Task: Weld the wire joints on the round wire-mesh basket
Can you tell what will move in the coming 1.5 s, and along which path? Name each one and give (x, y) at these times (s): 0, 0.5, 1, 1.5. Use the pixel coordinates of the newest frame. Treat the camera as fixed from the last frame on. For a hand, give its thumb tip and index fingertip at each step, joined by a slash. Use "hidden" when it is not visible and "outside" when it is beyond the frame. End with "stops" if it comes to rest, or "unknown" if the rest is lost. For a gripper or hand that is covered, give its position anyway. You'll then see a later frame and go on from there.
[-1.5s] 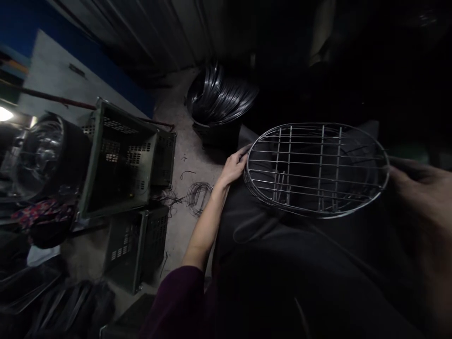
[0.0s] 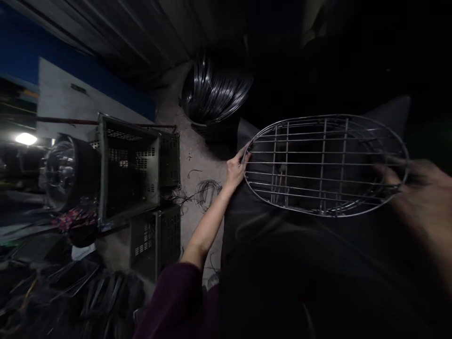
round wire-mesh basket: (323, 166) (323, 165) (323, 167) (292, 161)
left hand: (249, 153)/(250, 145) (245, 153)/(251, 140) (247, 153)/(248, 143) (247, 114)/(247, 95)

